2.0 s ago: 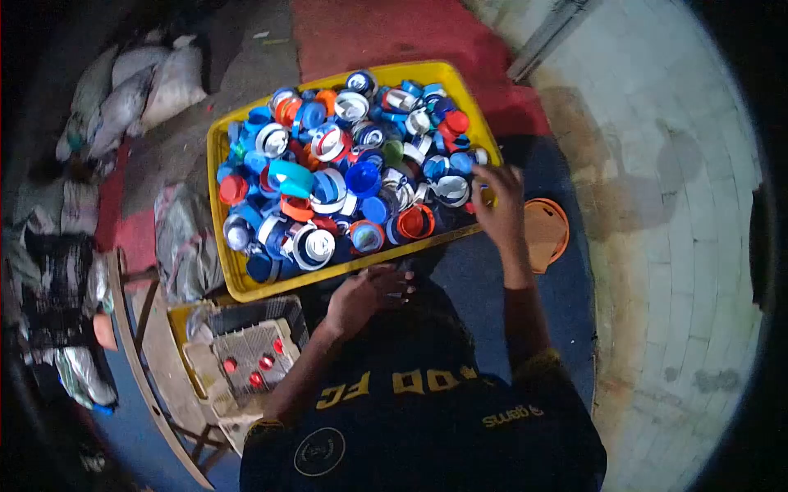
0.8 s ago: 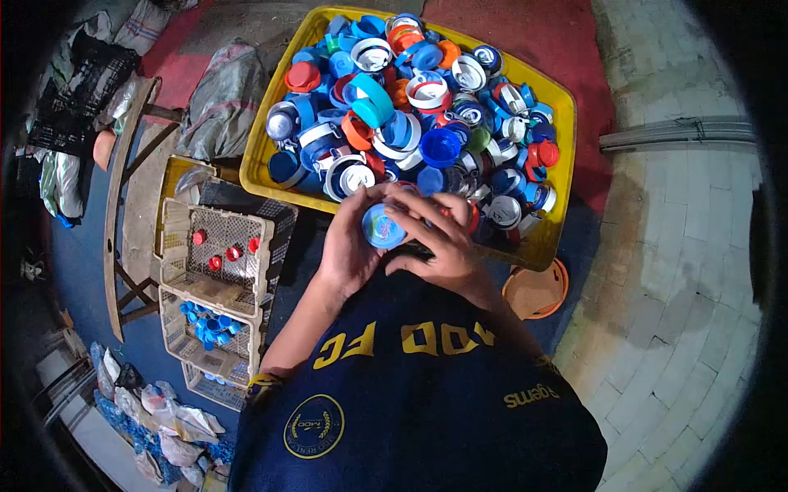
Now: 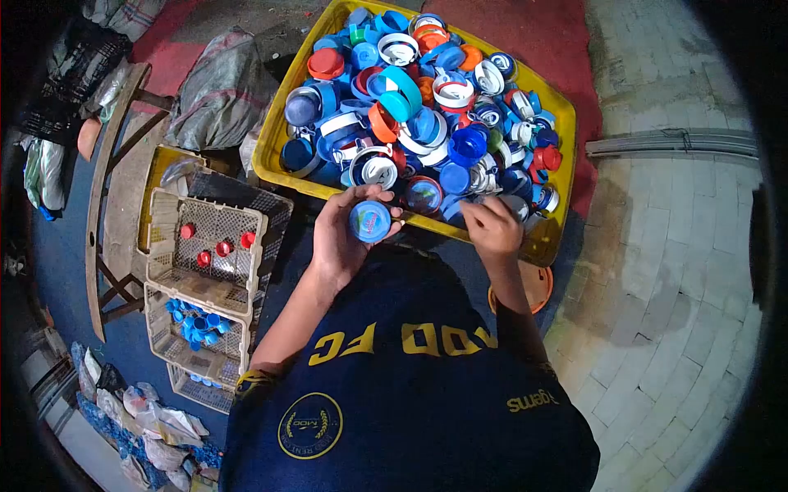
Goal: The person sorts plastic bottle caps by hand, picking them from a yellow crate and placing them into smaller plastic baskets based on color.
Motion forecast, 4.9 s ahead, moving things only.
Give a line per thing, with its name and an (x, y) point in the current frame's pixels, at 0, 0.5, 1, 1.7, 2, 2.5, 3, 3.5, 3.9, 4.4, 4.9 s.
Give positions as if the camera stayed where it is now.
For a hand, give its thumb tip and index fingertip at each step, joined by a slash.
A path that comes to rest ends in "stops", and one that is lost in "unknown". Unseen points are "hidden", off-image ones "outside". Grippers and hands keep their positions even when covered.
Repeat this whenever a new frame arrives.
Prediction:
light blue cap with printed label: (369, 221) (382, 205) (383, 201) (357, 215) (351, 210) (353, 199) (278, 222) (277, 320) (283, 388) (268, 449) (226, 448)
plain light blue cap: (456, 212) (475, 204) (365, 243) (345, 249) (343, 242) (344, 232) (299, 249) (306, 323) (308, 378) (285, 439) (240, 442)
plain light blue cap: (454, 177) (454, 177) (454, 177) (454, 177) (449, 212) (436, 201) (309, 222) (296, 299) (284, 368) (266, 438) (225, 439)
left hand: (350, 188)/(378, 189) (346, 177)/(384, 176) (334, 182)/(385, 166) (309, 199)/(357, 175) (306, 197)/(349, 173) (304, 190)/(354, 160) (256, 218)/(293, 181) (264, 328)/(264, 284) (278, 393)/(266, 363) (269, 450)/(257, 436) (229, 452)/(221, 437)
right hand: (470, 209)/(467, 201) (485, 215)/(492, 225) (377, 270)/(374, 265) (450, 207)/(452, 193) (461, 209)/(469, 205) (452, 212)/(458, 191) (324, 249)/(318, 204) (288, 282)/(273, 271) (273, 356)/(266, 353) (257, 430)/(256, 428) (216, 429)/(221, 431)

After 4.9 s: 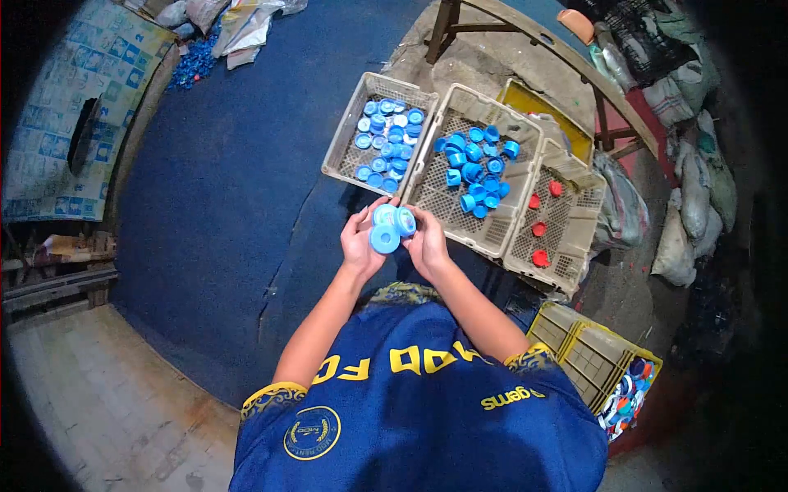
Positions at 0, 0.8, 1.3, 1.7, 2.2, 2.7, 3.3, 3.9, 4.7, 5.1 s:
light blue cap with printed label: (384, 216) (375, 121) hidden hidden hidden hidden hidden hidden hidden hidden
plain light blue cap: (384, 239) (381, 130) hidden hidden hidden hidden hidden hidden hidden hidden
plain light blue cap: (404, 221) (387, 121) hidden hidden hidden hidden hidden hidden hidden hidden
light blue cap with printed label: (613, 418) (613, 418) (613, 418) (613, 418) (613, 418) (613, 418) (613, 418) (615, 424) (624, 400) (625, 387)
left hand: (362, 209)/(389, 199) (363, 101)/(386, 109) (350, 108)/(367, 120) (367, 117)/(383, 131) (453, 188)/(455, 204) (523, 338)/(516, 347) (591, 382)/(584, 387) (628, 413)/(618, 417) (639, 396)/(634, 403) (640, 383)/(638, 388)
right hand: (419, 207)/(403, 206) (398, 118)/(388, 123) (389, 128)/(386, 134) (415, 173)/(409, 173) (450, 287)/(448, 281) (466, 402)/(467, 401) (603, 434)/(602, 436) (614, 433)/(617, 434) (637, 423)/(640, 422) (638, 391)/(646, 380)

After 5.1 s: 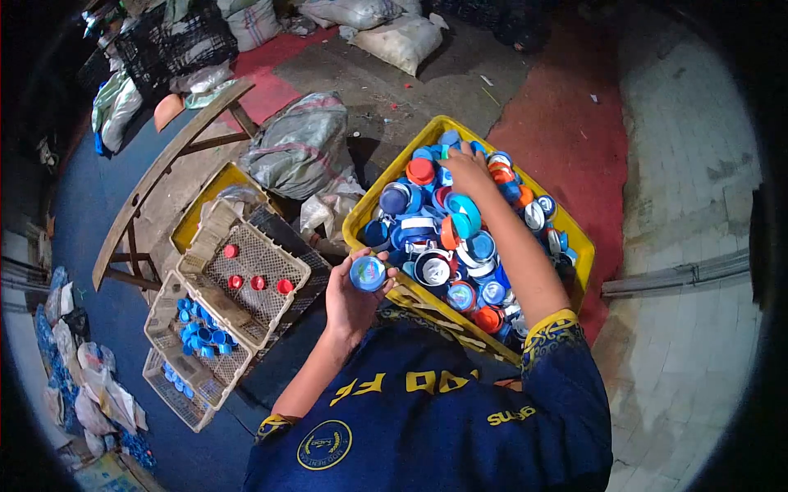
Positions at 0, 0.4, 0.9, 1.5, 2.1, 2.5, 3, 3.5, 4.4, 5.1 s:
light blue cap with printed label: (367, 273) (358, 279) (408, 263) (396, 267) (397, 252) (420, 245) (417, 247) (429, 246) (443, 235) (426, 251)
plain light blue cap: (453, 169) (456, 163) (400, 296) (381, 297) (383, 287) (407, 280) (402, 283) (411, 282) (428, 267) (416, 287)
plain light blue cap: hidden hidden hidden (508, 190) (534, 199) (448, 261) (427, 263) (436, 263) (455, 246) (444, 261)
plain light blue cap: hidden hidden hidden hidden hidden hidden hidden hidden (475, 260) (433, 285)
left hand: (349, 258)/(369, 252) (339, 265)/(361, 258) (376, 250)/(408, 246) (355, 258)/(394, 242) (352, 249)/(392, 227) (375, 242)/(417, 222) (373, 244)/(411, 222) (386, 239)/(424, 221) (406, 224)/(440, 214) (398, 254)/(419, 225)
right hand: (457, 180)/(443, 162) (459, 177)/(459, 149) (410, 317)/(400, 267) (504, 198)/(519, 187) (523, 204)/(545, 191) (443, 285)/(452, 236) (494, 260)/(499, 244) (517, 213)/(512, 208) (466, 275)/(484, 270) (432, 298)/(456, 249)

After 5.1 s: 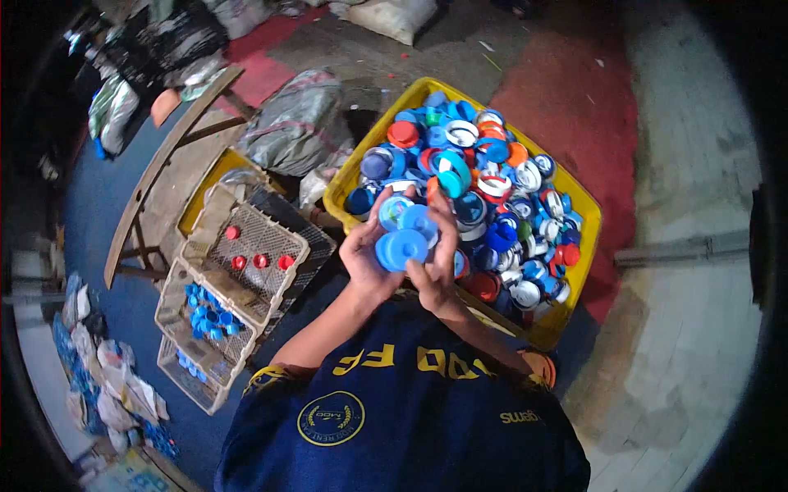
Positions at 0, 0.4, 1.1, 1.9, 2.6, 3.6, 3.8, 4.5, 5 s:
light blue cap with printed label: (395, 213) (350, 263) (238, 405) (190, 425) hidden hidden hidden hidden hidden
plain light blue cap: (389, 252) (359, 299) (259, 417) (200, 431) (176, 395) hidden hidden hidden hidden
plain light blue cap: (419, 223) (370, 260) (240, 398) (188, 419) (168, 386) hidden hidden hidden hidden
plain light blue cap: (408, 248) (373, 293) (260, 408) (196, 420) (172, 390) hidden hidden hidden hidden
left hand: (367, 217)/(393, 187) (331, 274)/(344, 238) (232, 415)/(229, 391) (188, 436)/(186, 420) (161, 392)/(162, 383) (166, 395)/(169, 391) (159, 385)/(162, 382) (227, 351)/(239, 350) (317, 322)/(326, 327)
right hand: (405, 262)/(431, 209) (371, 280)/(375, 229) (245, 404)/(232, 379) (186, 418)/(182, 409) (169, 381)/(172, 375) (190, 383)/(193, 381) (194, 383)/(197, 380) (325, 384)/(324, 380) (397, 388)/(398, 383)

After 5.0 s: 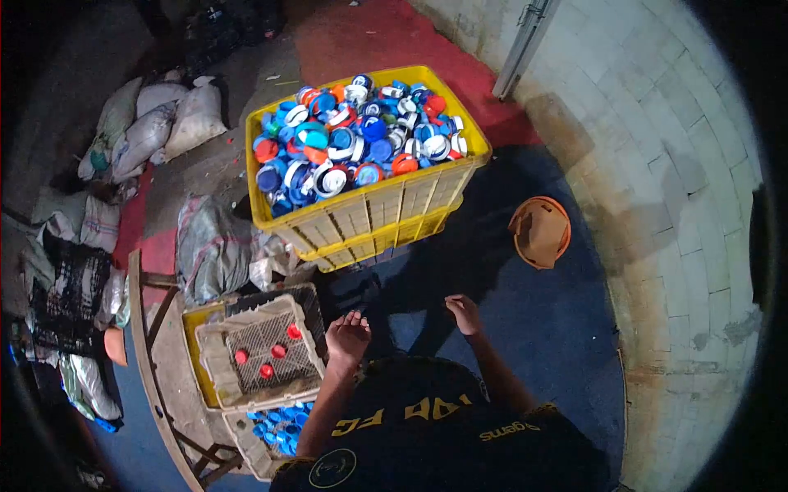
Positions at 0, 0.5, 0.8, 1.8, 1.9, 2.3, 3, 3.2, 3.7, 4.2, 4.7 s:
light blue cap with printed label: (368, 176) (368, 176) (367, 174) (365, 167) (365, 162) (365, 172) (361, 183) (350, 201) (345, 193) (343, 180) (346, 171)
red-orange cap: (368, 173) (368, 173) (365, 170) (362, 157) (363, 151) (363, 158) (369, 159) stops
light blue cap with printed label: hidden hidden hidden hidden hidden hidden hidden hidden hidden (387, 120) (346, 161)
left hand: (341, 318)/(350, 313) (355, 188)/(369, 189) (348, 185)/(366, 183) (365, 162)/(350, 153) (364, 154)/(349, 142) (363, 164)/(352, 157) (368, 175)/(357, 172) (361, 174)/(352, 175) (321, 166)/(337, 158) (310, 159)/(332, 145) (309, 155)/(335, 134)
right hand: (448, 301)/(446, 299) (441, 181)/(442, 174) (379, 164)/(371, 152) (371, 152)/(366, 139) (369, 149)/(365, 138) (367, 150)/(363, 145) (378, 148)/(377, 144) (394, 147)/(392, 143) (440, 128)/(437, 124) (399, 124)/(398, 114) (376, 171)/(356, 147)

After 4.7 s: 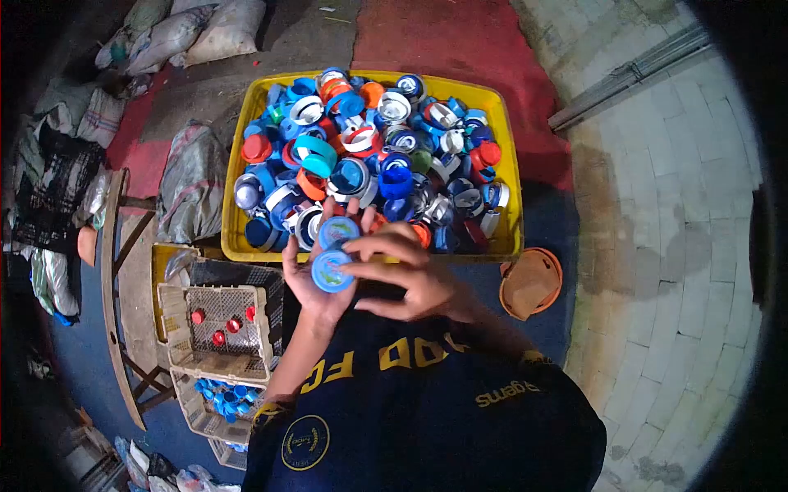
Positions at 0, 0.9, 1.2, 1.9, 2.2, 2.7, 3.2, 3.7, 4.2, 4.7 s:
light blue cap with printed label: (339, 235) (327, 234) (324, 234) (331, 230) (327, 233) (321, 233) (317, 230) stops
light blue cap with printed label: (332, 271) (325, 270) (322, 270) (330, 266) (324, 269) (320, 267) (316, 264) stops
light blue cap with printed label: hidden hidden (488, 161) (357, 236) (352, 239) (346, 238) (342, 234) (344, 233) (345, 235) (340, 230)
teal-blue cap: hidden hidden hidden hidden hidden (434, 129) (445, 146) (431, 133) (417, 122) (459, 153)
right hand: (366, 302)/(348, 272) (471, 180)/(474, 154) (481, 174)/(497, 147) (356, 268)/(349, 209) (438, 161)/(442, 148) (436, 136)/(437, 123) (450, 140)/(455, 135) (431, 136)/(432, 124) (422, 132)/(420, 112) (485, 174)/(480, 171)

